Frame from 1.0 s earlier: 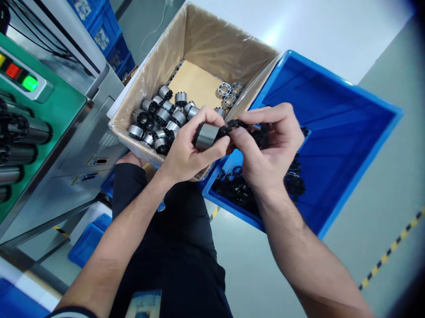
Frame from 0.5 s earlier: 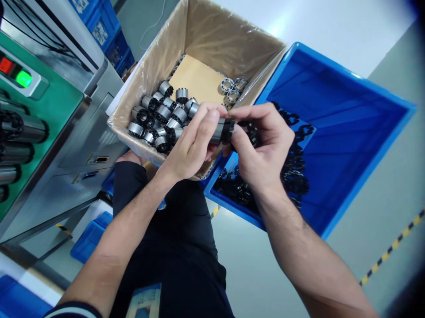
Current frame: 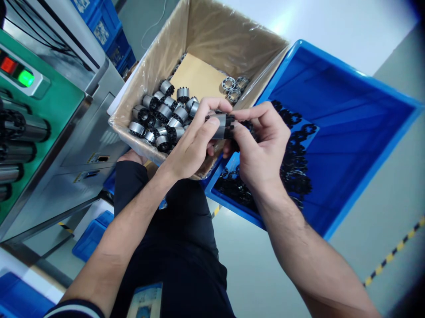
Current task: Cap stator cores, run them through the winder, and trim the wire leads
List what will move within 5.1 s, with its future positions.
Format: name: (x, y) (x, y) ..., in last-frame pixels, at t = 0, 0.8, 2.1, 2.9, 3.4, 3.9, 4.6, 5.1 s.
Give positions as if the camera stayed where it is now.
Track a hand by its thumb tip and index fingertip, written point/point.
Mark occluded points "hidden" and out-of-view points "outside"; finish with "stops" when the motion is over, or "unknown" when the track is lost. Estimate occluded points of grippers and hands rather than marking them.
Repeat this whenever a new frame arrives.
steel stator core: hidden hidden hidden (216, 118) (221, 124) (217, 125) (211, 126) (221, 128)
handful of black plastic end caps: (250, 132) (252, 135) (307, 103) (285, 127) (266, 132) (264, 129) (247, 126) (264, 131)
left hand: (223, 110)/(231, 115) (232, 117)/(236, 114) (221, 96)/(239, 88) (215, 73)/(232, 108) (229, 86)/(245, 109) unknown
right hand: (231, 121)/(230, 121) (228, 124)/(231, 127) (303, 79)/(302, 70) (251, 109)/(246, 106) (236, 114)/(233, 117) (239, 116)/(236, 113) (242, 118)/(239, 114) (236, 118)/(232, 117)

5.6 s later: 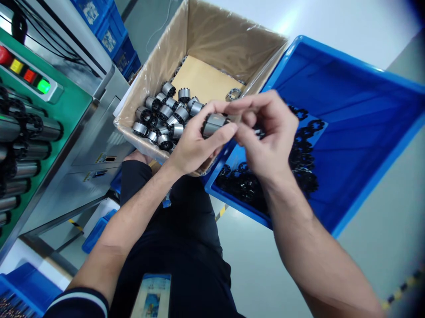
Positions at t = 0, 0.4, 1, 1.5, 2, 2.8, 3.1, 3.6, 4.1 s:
steel stator core: (214, 125) (203, 108) (189, 85) stops
steel stator core: hidden hidden (193, 120) (192, 116) (190, 119) (208, 120) (211, 120) (208, 124) (211, 127)
handful of black plastic end caps: hidden hidden hidden (231, 165) (267, 146) (244, 122) (245, 123) (247, 127) (249, 132)
left hand: (246, 119)/(233, 117) (200, 121)/(186, 87) (216, 116)/(207, 113) (206, 113)/(203, 113) (197, 107)/(196, 101) (210, 97)/(225, 96) (208, 97)/(229, 107) (199, 94)/(232, 113) (204, 100)/(230, 119)
right hand: (230, 113)/(232, 112) (222, 169)/(232, 159) (219, 174)/(216, 170) (210, 176)/(215, 170) (251, 137)/(253, 132) (217, 112)/(218, 108) (218, 114)/(220, 109) (218, 117)/(220, 117) (218, 122)/(214, 128)

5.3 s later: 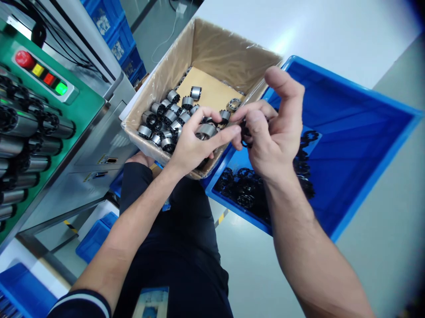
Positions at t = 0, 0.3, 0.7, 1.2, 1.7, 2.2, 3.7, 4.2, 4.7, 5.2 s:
steel stator core: (207, 132) (210, 136) (207, 121) (216, 125) (217, 125) (186, 116) hidden hidden hidden hidden
steel stator core: hidden hidden hidden hidden hidden hidden (255, 70) (215, 124) (217, 123) (219, 126)
handful of black plastic end caps: (248, 133) (250, 133) (247, 126) (256, 132) (252, 133) (291, 139) (264, 170) (279, 138) (253, 137) (254, 138)
black plastic end cap: hidden hidden hidden hidden hidden hidden (245, 168) (243, 133) (225, 122) (226, 125)
left hand: (246, 125)/(218, 126) (250, 145)/(233, 133) (226, 113)/(224, 109) (210, 104)/(232, 113) (223, 108)/(233, 113) (207, 123)/(198, 117) (256, 64)/(262, 69) (217, 102)/(227, 127) (212, 105)/(237, 108) (216, 108)/(239, 118)
right hand: (246, 113)/(259, 80) (236, 123)/(226, 106) (235, 121)/(233, 111) (226, 120)/(230, 117) (229, 120)/(221, 121) (248, 139)/(256, 133) (235, 175)/(242, 173) (226, 157)/(252, 144) (213, 138)/(228, 118) (212, 139)/(229, 121)

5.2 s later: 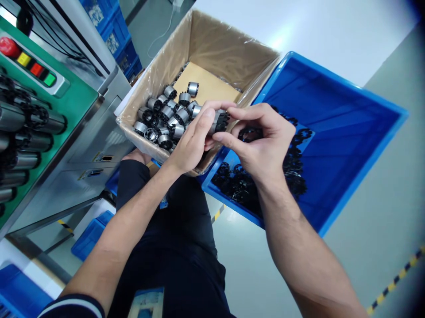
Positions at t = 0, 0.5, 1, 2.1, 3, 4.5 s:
steel stator core: (216, 122) (214, 122) (214, 123) (209, 126) (214, 124) (200, 129)
handful of black plastic end caps: (250, 134) (246, 134) (248, 135) (245, 117) (222, 125) hidden
left hand: (213, 102)/(236, 114) (214, 104)/(233, 114) (214, 105)/(234, 113) (221, 104)/(224, 104) (216, 106)/(224, 119) (199, 145)/(205, 138)
right hand: (209, 135)/(225, 117) (209, 134)/(226, 122) (208, 137)/(228, 123) (241, 117)/(249, 107) (213, 142)/(224, 116) (242, 107)/(225, 101)

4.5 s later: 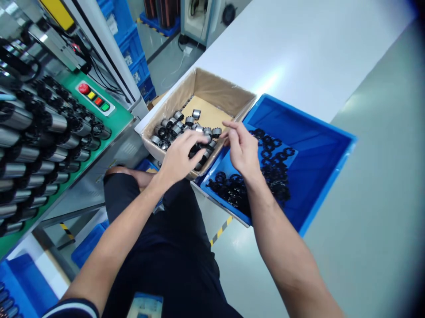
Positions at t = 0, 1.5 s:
left hand: (201, 152)/(205, 148) (68, 242)/(78, 238)

